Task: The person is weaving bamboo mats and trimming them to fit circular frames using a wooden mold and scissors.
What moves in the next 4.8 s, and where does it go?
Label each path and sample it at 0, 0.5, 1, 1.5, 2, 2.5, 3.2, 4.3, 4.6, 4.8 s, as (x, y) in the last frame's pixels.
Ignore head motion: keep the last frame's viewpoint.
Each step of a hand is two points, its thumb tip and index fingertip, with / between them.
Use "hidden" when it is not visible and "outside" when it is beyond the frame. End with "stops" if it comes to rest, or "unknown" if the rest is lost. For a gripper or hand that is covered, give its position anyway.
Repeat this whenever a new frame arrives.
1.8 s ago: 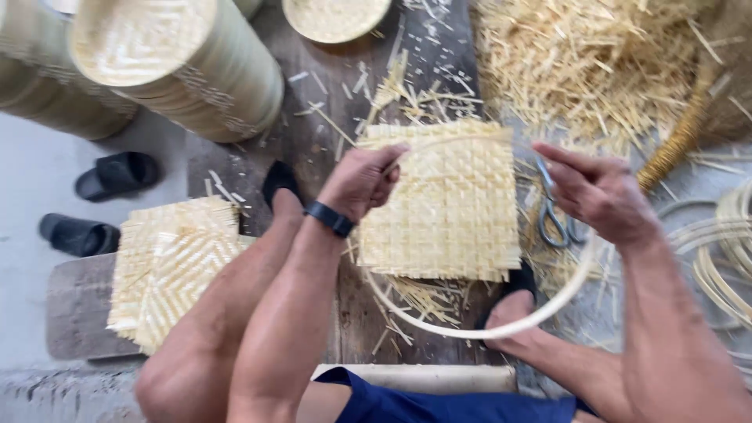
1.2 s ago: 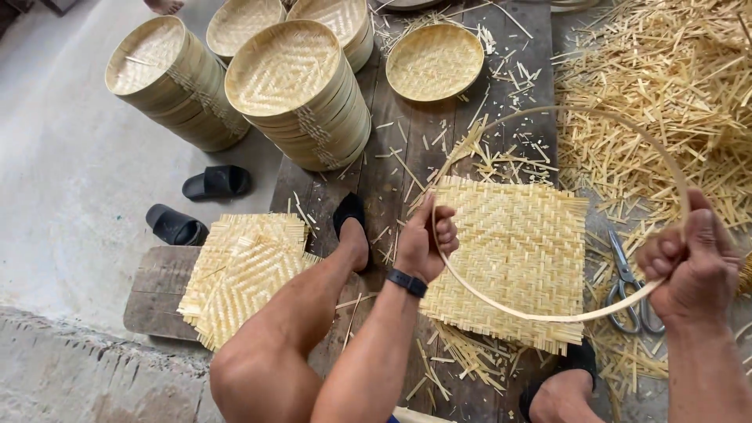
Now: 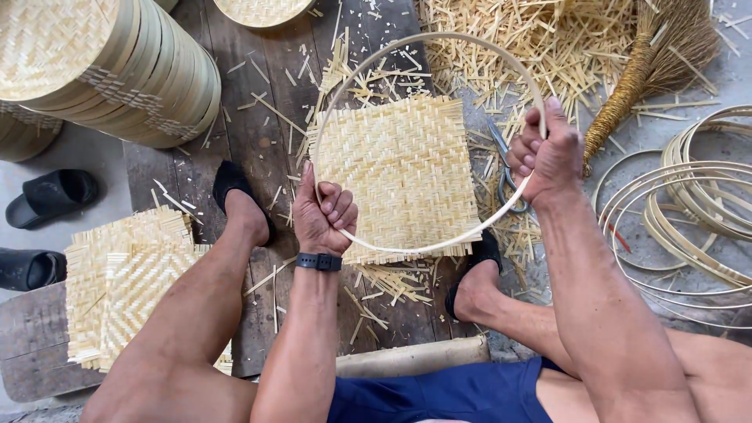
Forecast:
thin bamboo hoop: (429, 143) (427, 180) (377, 128) (386, 156) (395, 179) (395, 185) (390, 183) (384, 178) (385, 181) (385, 188)
woven bamboo mat: (396, 180) (396, 180) (396, 180) (396, 180) (396, 180) (396, 180) (396, 180) (370, 153) (377, 162) (380, 175)
left hand: (300, 164)/(324, 189) (311, 167)/(323, 185) (278, 166)/(293, 170) (297, 167)/(305, 176) (326, 196)/(316, 191) (329, 203)/(324, 202) (327, 199)/(320, 197) (374, 103)/(371, 123) (371, 110)/(369, 126) (365, 112)/(365, 128)
right hand: (553, 99)/(528, 119) (520, 96)/(537, 134) (483, 119)/(480, 94) (466, 145)/(475, 126) (466, 170)/(471, 155) (463, 171)/(470, 164) (460, 175)/(468, 170) (391, 107)/(392, 113) (418, 109)/(423, 127) (429, 122)/(433, 152)

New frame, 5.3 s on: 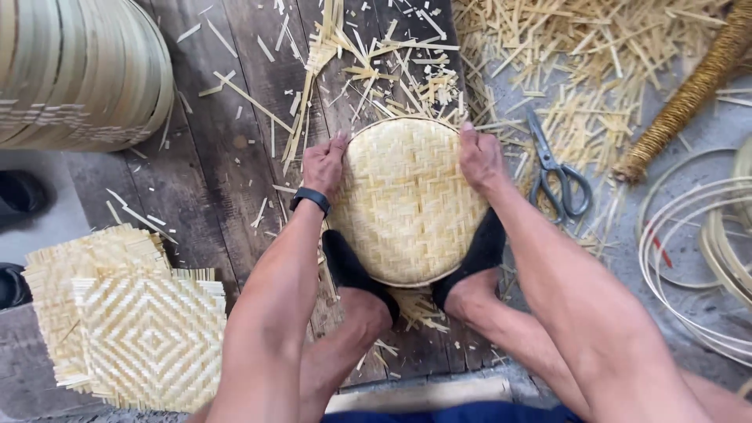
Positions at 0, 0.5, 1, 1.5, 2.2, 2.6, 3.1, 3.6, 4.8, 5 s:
thin bamboo hoop: (407, 201) (410, 199) (397, 210) (422, 219) (413, 221) (406, 207) (408, 209) (414, 214) (409, 219) (413, 222)
woven bamboo mat: (407, 200) (410, 195) (397, 208) (422, 219) (416, 219) (409, 207) (410, 209) (414, 214) (408, 218) (411, 220)
round wooden mold: hidden hidden hidden (423, 219) (414, 221) (408, 208) (410, 210) (415, 215) (411, 219) (415, 221)
metal scissors: (552, 172) (552, 172) (552, 172) (552, 172) (526, 199) (515, 218) (507, 194) (485, 179) (506, 187) (485, 176)
left hand: (341, 139)/(345, 155) (289, 175)/(289, 177) (301, 194)/(322, 192) (298, 188)/(346, 194) (454, 215)/(406, 178) (451, 229)/(437, 177) (444, 241)/(443, 182) (429, 255)/(450, 201) (440, 261)/(423, 203) (443, 266)/(429, 205)
right hand: (470, 129)/(468, 163) (673, 141)/(679, 163) (485, 179)/(466, 190) (515, 185)/(486, 191) (531, 234)/(539, 212) (507, 236)/(525, 218) (501, 197)/(527, 189) (497, 190)/(520, 179) (520, 195)/(525, 186) (495, 186)/(515, 174)

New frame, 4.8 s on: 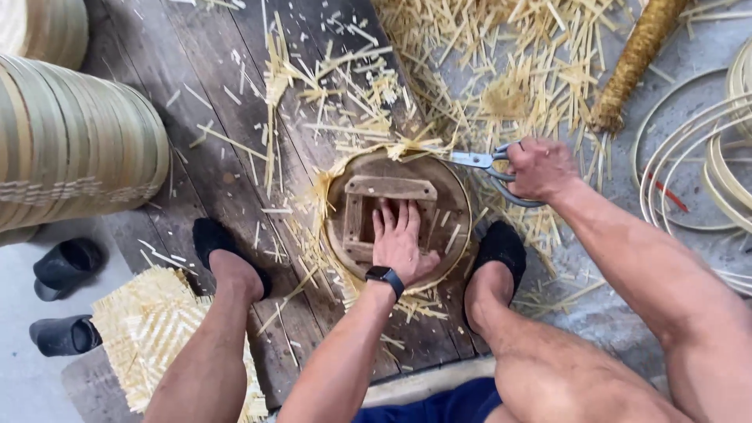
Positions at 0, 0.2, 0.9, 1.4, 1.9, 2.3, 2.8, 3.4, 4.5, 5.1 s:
metal scissors: (491, 166) (464, 160) (494, 159) (478, 176) (488, 164) (466, 161) (468, 160) (491, 158) (464, 157) (524, 145)
left hand: (434, 256)/(406, 202) (437, 260)/(411, 203) (420, 262)/(405, 211) (442, 236)/(393, 182) (433, 255)/(416, 186) (425, 265)/(424, 196) (446, 215)/(393, 192) (435, 250)/(409, 200) (390, 264)/(412, 228) (402, 222)/(396, 219)
right hand: (511, 170)/(515, 159) (479, 167)/(499, 149) (509, 170)/(523, 165) (494, 177)/(508, 163) (501, 163)/(516, 159) (485, 163)/(498, 154) (478, 163)/(502, 152) (510, 157)/(524, 157) (471, 168)/(499, 149) (526, 165)/(556, 142)

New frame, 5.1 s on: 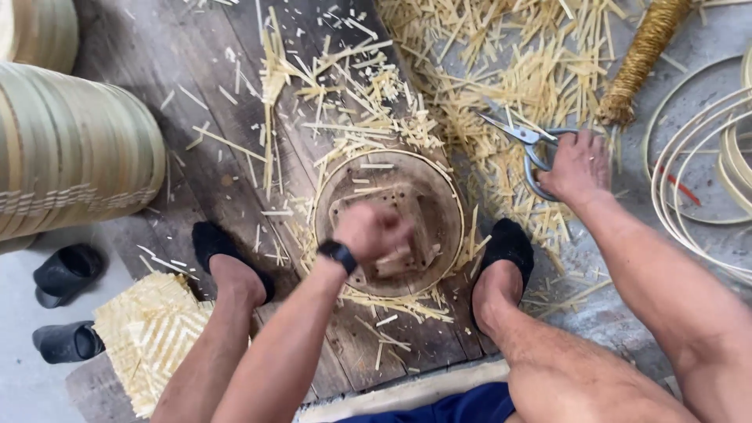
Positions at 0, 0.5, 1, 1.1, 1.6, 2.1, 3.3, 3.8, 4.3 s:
thin bamboo hoop: (389, 224) (386, 229) (397, 219) (397, 226) (406, 217) (388, 199) (331, 207) (335, 188) hidden
woven bamboo mat: hidden hidden hidden hidden hidden hidden (332, 207) (336, 188) hidden
round wooden mold: (389, 224) (391, 232) (395, 223) (396, 227) (405, 218) (389, 200) (436, 224) (493, 244) (419, 197)
left hand: (405, 223)/(400, 220) (415, 154)/(404, 151) (334, 184)/(322, 197) (331, 195)/(330, 194) (344, 248)/(340, 250) (367, 267)/(361, 272) (285, 251)/(292, 239) (345, 249)/(349, 238) (298, 265)/(288, 243)
right hand: (533, 161)/(565, 136) (453, 211)/(460, 211) (464, 231)/(470, 228) (465, 233)/(471, 230) (473, 238)/(477, 230) (457, 228)/(461, 222) (482, 204)/(447, 210) (556, 225)/(521, 223) (488, 188)/(455, 178)

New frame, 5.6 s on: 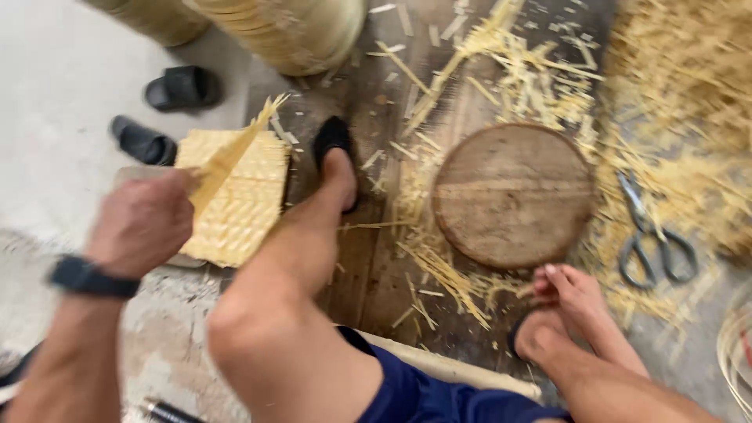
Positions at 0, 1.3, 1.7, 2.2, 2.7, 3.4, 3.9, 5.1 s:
diamond-pattern woven bamboo mat: (233, 153) (506, 166) (539, 172) (481, 158) (466, 159) (506, 168) stops
thin bamboo hoop: hidden hidden hidden hidden outside (660, 156) (591, 177) (577, 201)
left hand: (193, 198)/(208, 181) (429, 159)/(416, 158) (496, 214)/(496, 208) (414, 167)/(404, 158) (407, 158)/(381, 138) (494, 36)/(519, 59) (462, 71)/(462, 116) (490, 68)/(462, 101)
right hand: (552, 269)/(541, 275) (500, 204)/(512, 168) (498, 208)/(505, 174) (524, 194)/(537, 159) (680, 350)/(708, 356) outside outside/(751, 143) outside/(735, 131)

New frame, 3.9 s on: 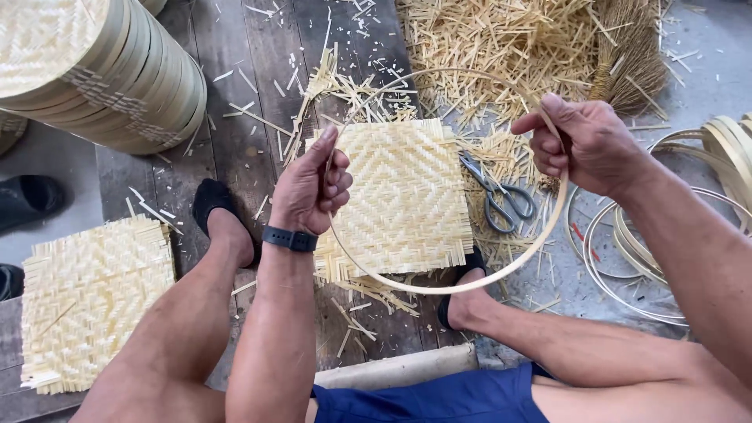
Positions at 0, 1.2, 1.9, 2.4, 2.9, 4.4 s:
thin bamboo hoop: (447, 180) (446, 200) (418, 166) (405, 166) (385, 203) (381, 203)
left hand: (325, 128)/(337, 162) (345, 122)/(333, 151) (304, 144)/(326, 161) (294, 157)/(314, 168) (316, 217)/(309, 212) (313, 216)/(306, 210)
right hand: (551, 97)/(521, 131) (528, 132)/(510, 126) (520, 108)/(506, 88) (481, 140)/(477, 115) (450, 189)/(448, 169) (448, 194)/(451, 182)

